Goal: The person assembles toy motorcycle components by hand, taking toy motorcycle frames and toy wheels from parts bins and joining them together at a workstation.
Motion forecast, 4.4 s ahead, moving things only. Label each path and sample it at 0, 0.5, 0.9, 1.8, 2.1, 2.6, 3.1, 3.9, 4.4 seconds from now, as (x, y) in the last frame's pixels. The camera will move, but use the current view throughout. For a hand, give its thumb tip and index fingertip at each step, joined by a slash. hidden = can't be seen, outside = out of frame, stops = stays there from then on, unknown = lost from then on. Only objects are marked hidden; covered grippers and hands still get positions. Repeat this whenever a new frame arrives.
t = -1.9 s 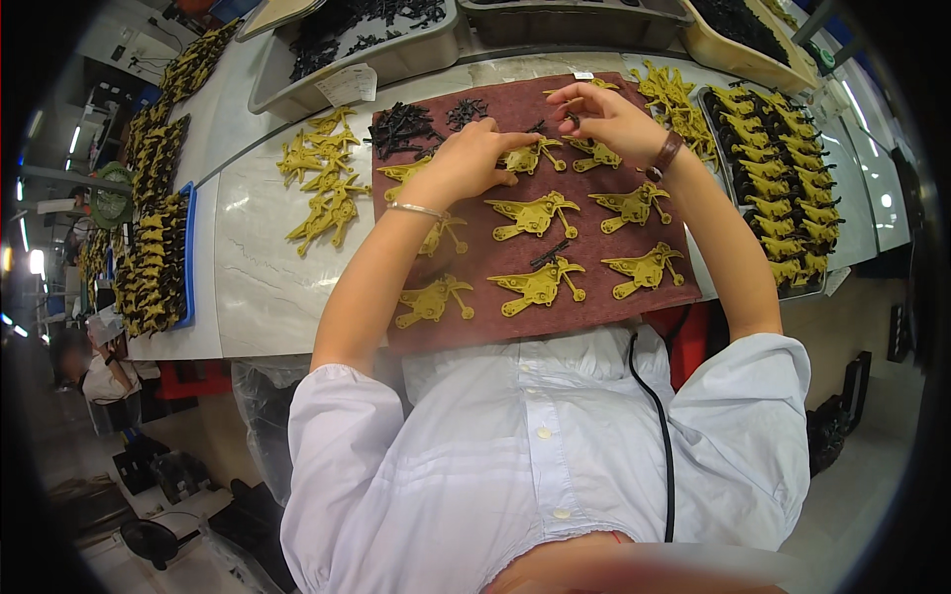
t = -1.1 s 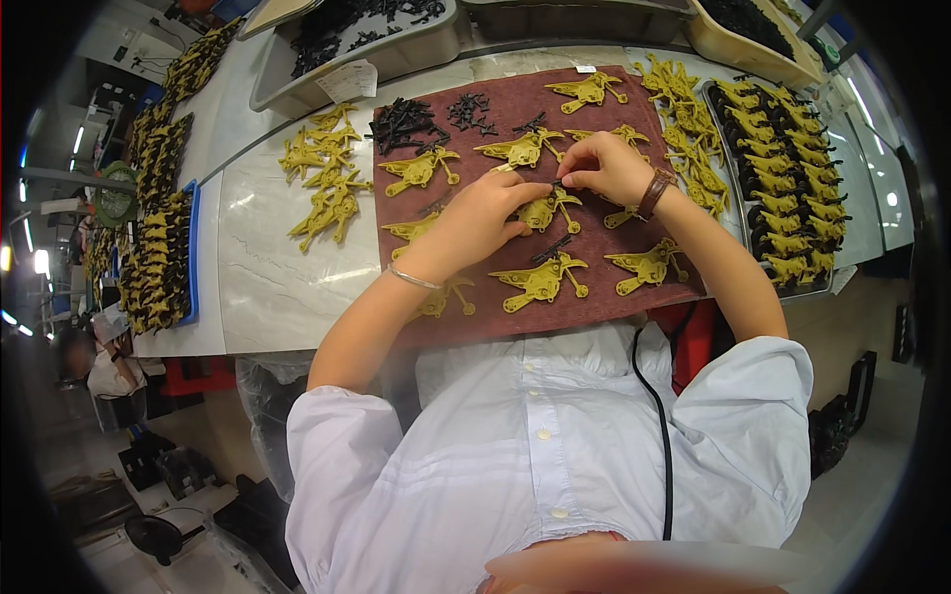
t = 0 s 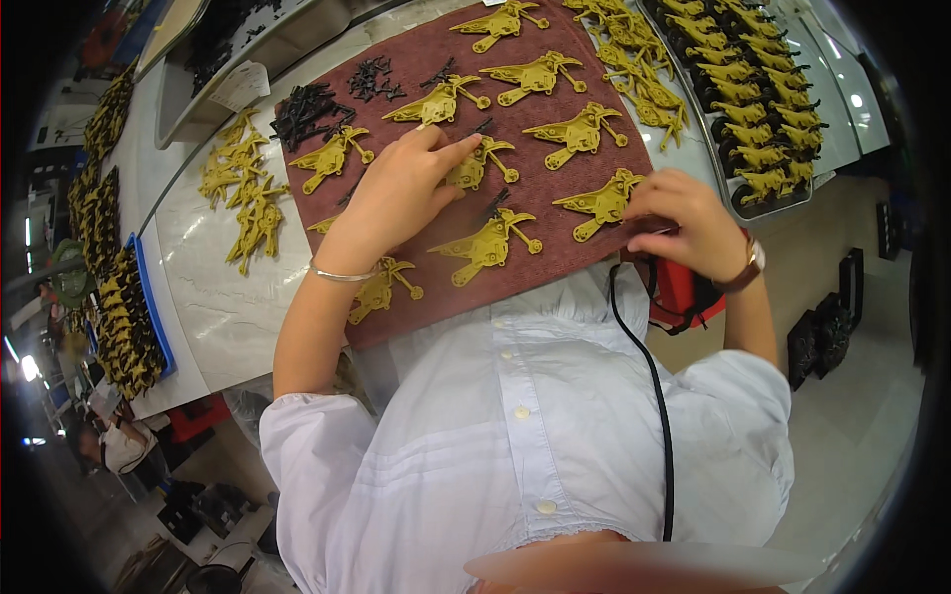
black toy handlebar: hidden hidden hidden hidden hidden (524, 126) (675, 91) (611, 175) (616, 180)
black toy handlebar: hidden hidden hidden hidden hidden (483, 89) (560, 132) hidden hidden
left hand: (450, 191)/(476, 141) (340, 157)/(338, 122) (308, 132)/(304, 113) (284, 117)/(278, 109) (272, 113)/(265, 111) (489, 117)/(494, 102) (547, 120)/(557, 106) (598, 232)/(610, 197) (597, 231)/(607, 204)
right hand: (642, 243)/(634, 215) (630, 265)/(632, 240) (610, 241)/(616, 229) (598, 229)/(604, 218) (598, 210)/(599, 201) (524, 158)/(522, 109) (677, 117)/(675, 92) (630, 174)/(617, 163) (635, 178)/(622, 167)

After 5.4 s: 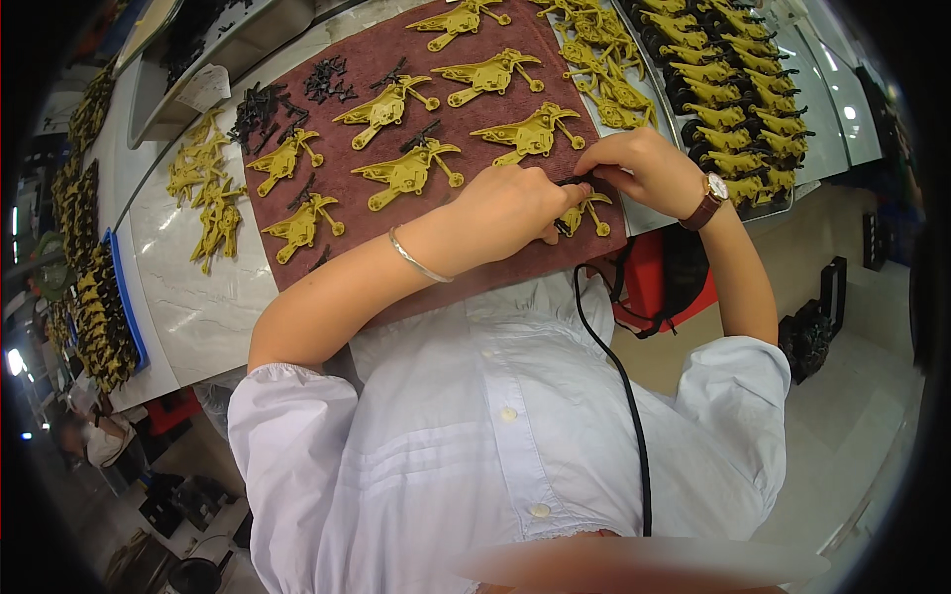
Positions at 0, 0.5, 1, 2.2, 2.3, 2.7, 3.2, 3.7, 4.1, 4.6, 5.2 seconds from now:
black toy handlebar: hidden hidden (555, 140) (539, 97) stops
black toy handlebar: hidden hidden hidden hidden hidden (497, 17) (508, 39) (510, 44) (500, 37) stops
black toy handlebar: hidden hidden hidden hidden hidden hidden hidden hidden hidden (258, 125) outside
left hand: (550, 225)/(587, 194) (554, 228)/(572, 180) (556, 152)/(558, 128) (518, 136)/(532, 93) (501, 107)/(508, 67) (501, 15)/(508, 6) (507, 49)/(499, 42) (505, 51)/(497, 43) (296, 94)/(294, 84) (264, 133)/(259, 124) outside
right hand: (602, 177)/(585, 168) (614, 180)/(600, 162) (586, 141)/(580, 128) (574, 88)/(570, 80) (575, 81)/(572, 72) (521, 29)/(516, 20) (510, 100)/(505, 83) (512, 117)/(502, 91) (522, 109)/(508, 89) (521, 91)/(507, 77) (478, 43)/(473, 29)

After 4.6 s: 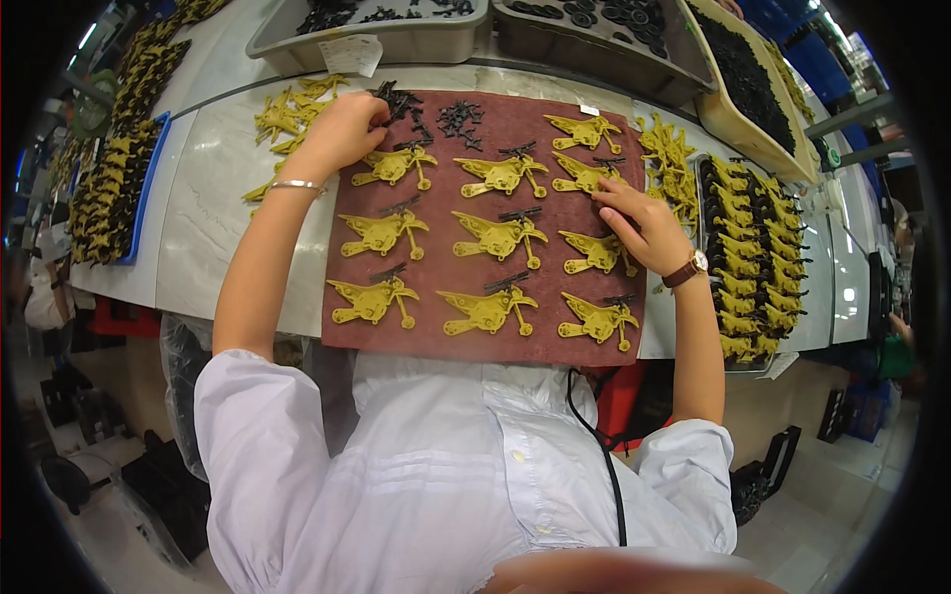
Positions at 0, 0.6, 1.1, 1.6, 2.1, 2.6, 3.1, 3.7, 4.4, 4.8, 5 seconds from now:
black toy handlebar: (380, 119) (590, 97) (599, 113) stops
left hand: (381, 129)/(380, 118) (595, 110)/(583, 106) (599, 115)/(588, 113) (599, 121)/(575, 115) (438, 118)/(446, 115) (305, 161)/(310, 157) (313, 183)/(318, 177) (306, 189)/(314, 185) (309, 193)/(314, 185) (296, 184)/(307, 173) (335, 174)/(355, 139)
right hand: (609, 215)/(601, 198) (590, 159)/(589, 143) (589, 169)/(587, 138) (589, 169)/(588, 138) (603, 17)/(599, 14) (539, 39)/(522, 12) (547, 38)/(531, 27) (542, 30)/(529, 30) (572, 37)/(558, 30) outside (468, 95)/(456, 85)

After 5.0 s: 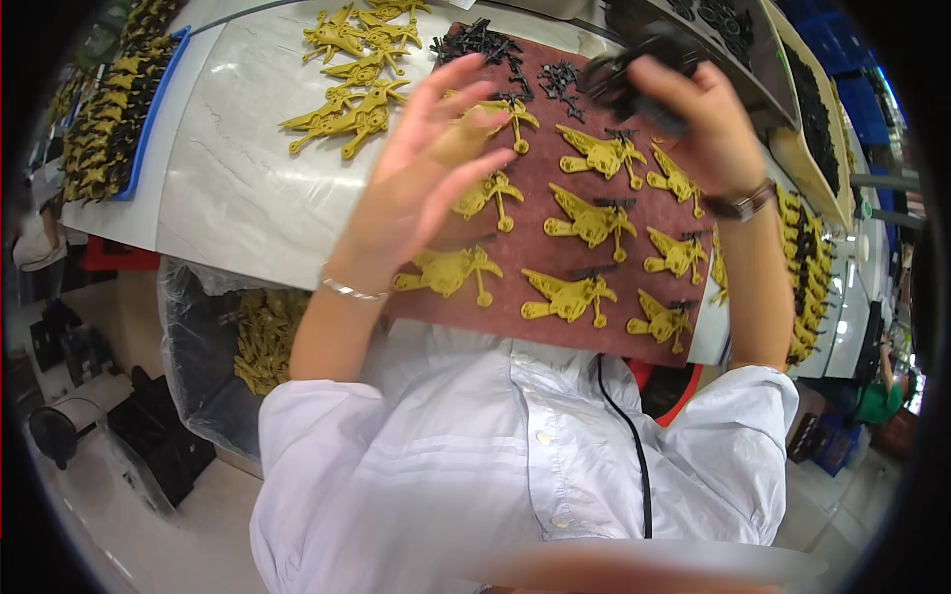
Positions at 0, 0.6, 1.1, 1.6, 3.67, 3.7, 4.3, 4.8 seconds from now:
black toy wheel: hidden hidden hidden (451, 253) (399, 281) stops
black toy wheel: hidden hidden hidden (504, 264) (484, 299) stops
black toy wheel: hidden hidden hidden (389, 282) (356, 263) (372, 258) (425, 192) hidden
black toy wheel: hidden hidden hidden (548, 293) (495, 266) (489, 266) (547, 206) (509, 217)
black toy wheel: hidden hidden hidden hidden hidden hidden (376, 185) (415, 191)
left hand: (468, 111)/(480, 71) (540, 217)/(550, 195) (517, 269)/(531, 246) (428, 269)/(426, 247) (412, 258)/(402, 255) (423, 255)/(414, 252) (411, 190)/(398, 191) (439, 199)/(431, 180)
right hand: (643, 75)/(619, 52) (572, 265)/(574, 225) (561, 303)/(557, 274) (523, 283)/(523, 259) (507, 275)/(515, 239) (499, 272)/(507, 237) (552, 208)/(547, 168) (517, 220)/(505, 191)

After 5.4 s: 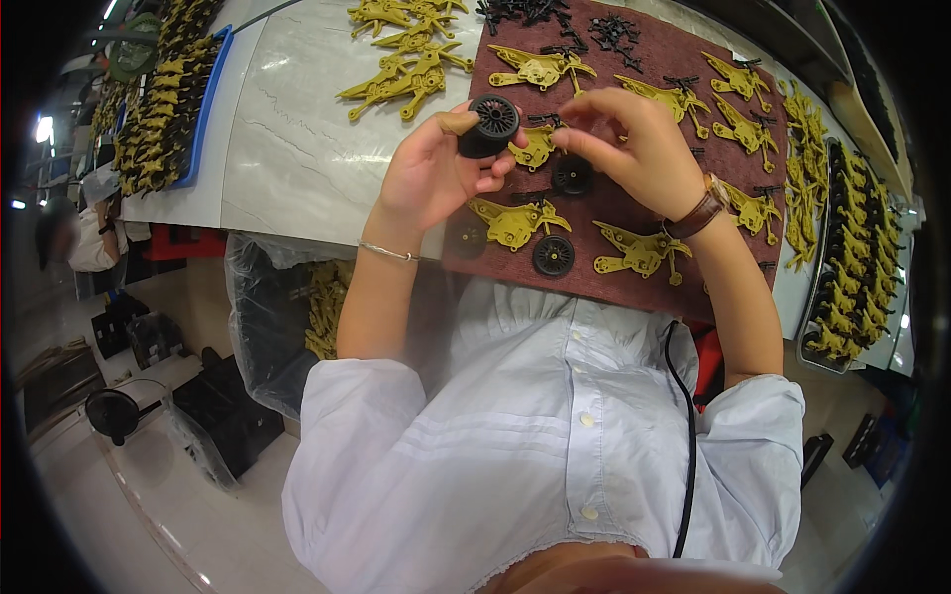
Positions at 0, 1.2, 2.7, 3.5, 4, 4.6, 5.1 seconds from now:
black toy wheel: (495, 116) (503, 80) stops
black toy wheel: (486, 131) (439, 92) hidden hidden hidden hidden hidden
black toy wheel: (478, 143) (423, 97) (619, 99) (633, 117) stops
left hand: (466, 111)/(517, 109) (442, 85)/(448, 77) (614, 97)/(618, 72) (626, 122)/(634, 99) (625, 120)/(620, 95) unknown
right hand: (564, 153)/(570, 126) (499, 77)/(505, 68) outside outside outside outside/(761, 20) outside

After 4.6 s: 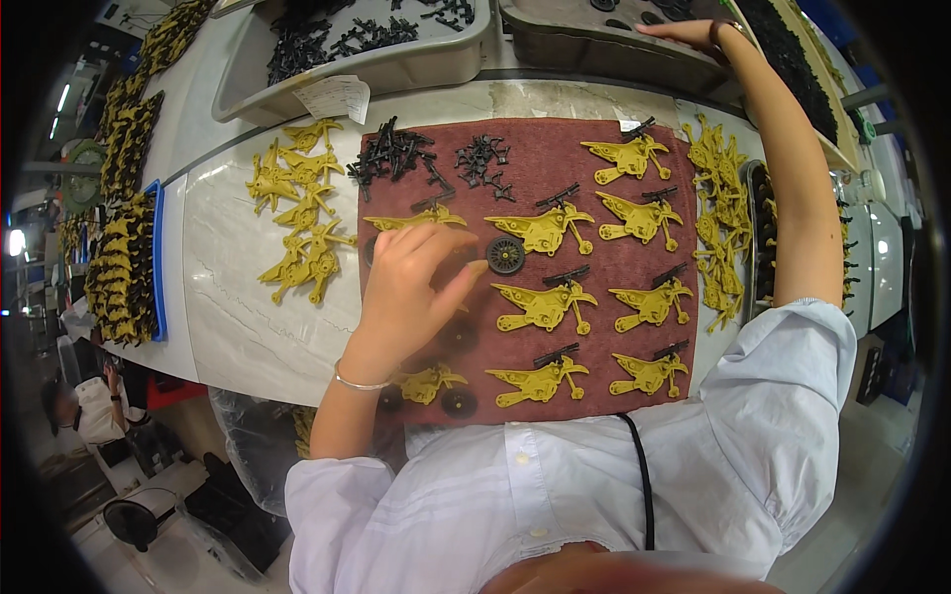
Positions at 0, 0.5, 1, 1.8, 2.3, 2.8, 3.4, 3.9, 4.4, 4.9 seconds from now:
black toy wheel: hidden hidden hidden (498, 264) (549, 358) (519, 326) (499, 317) (504, 313) (508, 329) (508, 329)
black toy wheel: hidden hidden hidden (574, 244) (577, 360) (619, 320) (601, 315) (587, 311) (586, 322) (584, 335)
black toy wheel: hidden hidden hidden hidden hidden (633, 335) (634, 296) (609, 281) (551, 393) (501, 394)
black toy wheel: hidden hidden hidden hidden hidden hidden hidden hidden (599, 397) (630, 403)
black toy wheel: hidden hidden hidden (485, 272) (474, 354) (460, 323) hidden hidden (494, 383) (474, 391)
right hand: (626, 23)/(650, 44) (529, 45)/(523, 38) (529, 18)/(532, 22) (521, 252)/(525, 220) (554, 374)/(549, 337) (602, 328)/(592, 305) (616, 310)/(619, 293) (599, 301)/(597, 269) (563, 398)/(563, 370) (649, 402)/(625, 364)

